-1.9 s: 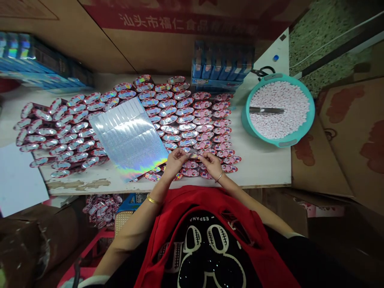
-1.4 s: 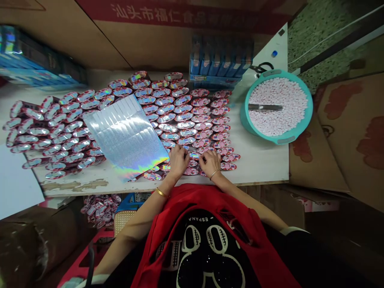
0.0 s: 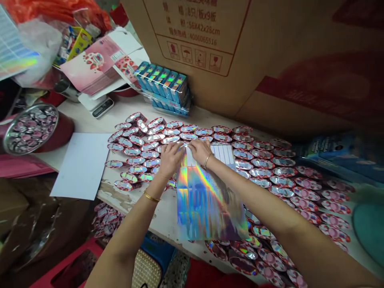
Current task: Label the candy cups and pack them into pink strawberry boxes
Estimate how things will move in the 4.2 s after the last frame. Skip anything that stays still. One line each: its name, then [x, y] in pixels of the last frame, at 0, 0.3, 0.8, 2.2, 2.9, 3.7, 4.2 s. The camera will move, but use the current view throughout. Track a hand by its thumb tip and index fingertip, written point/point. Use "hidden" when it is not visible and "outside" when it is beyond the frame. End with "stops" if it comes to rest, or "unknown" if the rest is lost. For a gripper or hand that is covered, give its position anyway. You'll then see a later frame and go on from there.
holographic sticker sheet: [209, 194] [211, 192] [212, 190] [218, 186] stops
oval holographic sticker: hidden hidden hidden hidden hidden outside [280, 272]
left hand: [183, 152]/[187, 150] [178, 166]/[178, 164] [182, 153]/[186, 140] [280, 266]/[278, 237] [284, 265]/[281, 247] outside/[280, 285] [270, 264]/[268, 263]
right hand: [190, 145]/[189, 149] [194, 144]/[191, 147] [193, 145]/[192, 147] [302, 278]/[299, 283] [306, 277]/[305, 261] outside [293, 282]/[291, 281]

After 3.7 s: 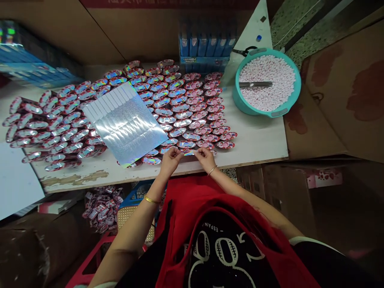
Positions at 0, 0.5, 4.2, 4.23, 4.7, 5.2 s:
holographic sticker sheet: [125, 124] [125, 124] [154, 149] [158, 146] [159, 134] [153, 129]
left hand: [184, 153]/[180, 155] [181, 151]/[180, 152] [109, 118]/[99, 113] [113, 117]/[104, 110] [164, 102]/[165, 101] [171, 106]/[173, 108]
right hand: [193, 150]/[196, 155] [194, 151]/[195, 153] [165, 105]/[168, 110] [164, 106]/[167, 110] [169, 96]/[172, 105] [170, 95]/[171, 104]

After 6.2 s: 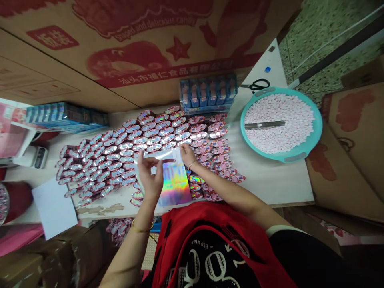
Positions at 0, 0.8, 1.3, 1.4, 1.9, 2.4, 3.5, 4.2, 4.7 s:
holographic sticker sheet: [169, 179] [161, 170] stops
oval holographic sticker: [167, 161] [197, 126] [197, 125] [197, 125] hidden hidden hidden hidden hidden
oval holographic sticker: hidden hidden hidden hidden hidden hidden [193, 127] [194, 119] [195, 119]
left hand: [163, 160]/[145, 147] [190, 129]/[176, 120] [191, 127]/[180, 117] [189, 127]/[179, 119] [181, 121]/[175, 118] [182, 121]/[182, 123] [192, 130]/[186, 133] [188, 118]/[190, 117] [189, 118]/[185, 114]
right hand: [180, 145]/[179, 147] [204, 124]/[204, 129] [203, 122]/[204, 118] [203, 122]/[204, 116] [192, 118]/[190, 118] [190, 116]/[187, 114] [197, 123]/[200, 131] [200, 116]/[200, 118] [201, 116]/[202, 114]

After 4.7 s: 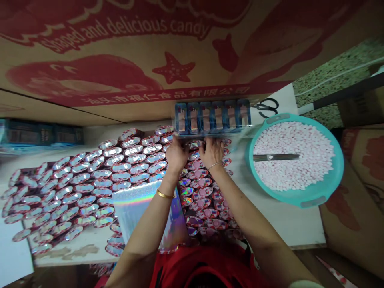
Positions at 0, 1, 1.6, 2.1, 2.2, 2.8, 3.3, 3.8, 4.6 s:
holographic sticker sheet: [148, 218] [147, 230] [146, 223] [147, 226] [148, 225] [144, 228] [149, 230] stops
oval holographic sticker: hidden hidden hidden hidden hidden [140, 222] [173, 215] [198, 168] [197, 160]
left hand: [187, 144]/[182, 139] [155, 190]/[153, 186] [157, 210]/[159, 206] [150, 193]/[152, 178] [150, 196]/[153, 181] [143, 221]/[125, 208] [167, 219]/[147, 197] [190, 171]/[174, 158] [188, 178]/[184, 180]
right hand: [202, 143]/[203, 139] [162, 185]/[164, 179] [162, 180]/[171, 187] [163, 181]/[171, 188] [163, 181]/[171, 188] [164, 182]/[170, 189] [183, 213]/[184, 208] [204, 167]/[205, 171] [202, 174]/[202, 170]

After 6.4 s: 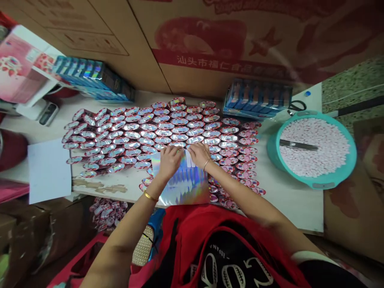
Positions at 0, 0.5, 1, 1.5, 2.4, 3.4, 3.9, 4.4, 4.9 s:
holographic sticker sheet: [181, 178] [181, 176] [181, 174] [180, 170] [180, 170] [180, 170] [180, 170] [180, 170] [183, 180]
oval holographic sticker: hidden hidden hidden [214, 165] [231, 149] hidden hidden hidden hidden
left hand: [182, 154]/[184, 149] [179, 165]/[178, 156] [177, 166]/[177, 152] [207, 163]/[192, 149] [224, 149]/[220, 137] unknown
right hand: [189, 149]/[189, 153] [191, 146]/[191, 150] [191, 146]/[190, 149] [221, 166]/[220, 170] [239, 149]/[239, 141] [240, 158]/[240, 162] [239, 156]/[238, 158] [239, 157]/[235, 149] [182, 149]/[182, 145]

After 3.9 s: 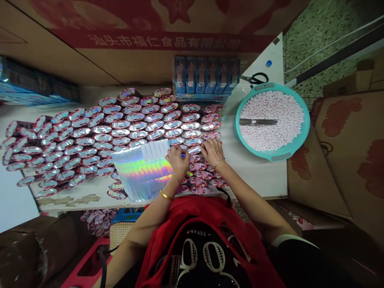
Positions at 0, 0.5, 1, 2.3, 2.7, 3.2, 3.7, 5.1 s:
holographic sticker sheet: [146, 170] [146, 170] [149, 180] [141, 177] [135, 191] [145, 180] [141, 175] [138, 175]
oval holographic sticker: hidden hidden hidden [120, 166] [140, 190] hidden hidden hidden
left hand: [186, 152]/[186, 153] [171, 151]/[169, 146] [130, 155]/[130, 154] [121, 174]/[110, 161] [131, 187]/[105, 176] [147, 151]/[128, 140] [138, 154]/[134, 154] [166, 160]/[163, 152]
right hand: [201, 146]/[202, 148] [200, 148]/[197, 139] [139, 150]/[140, 145] [138, 146]/[142, 146] [143, 189]/[150, 179] [163, 169]/[165, 162] [157, 164]/[159, 157] [198, 158]/[199, 147]

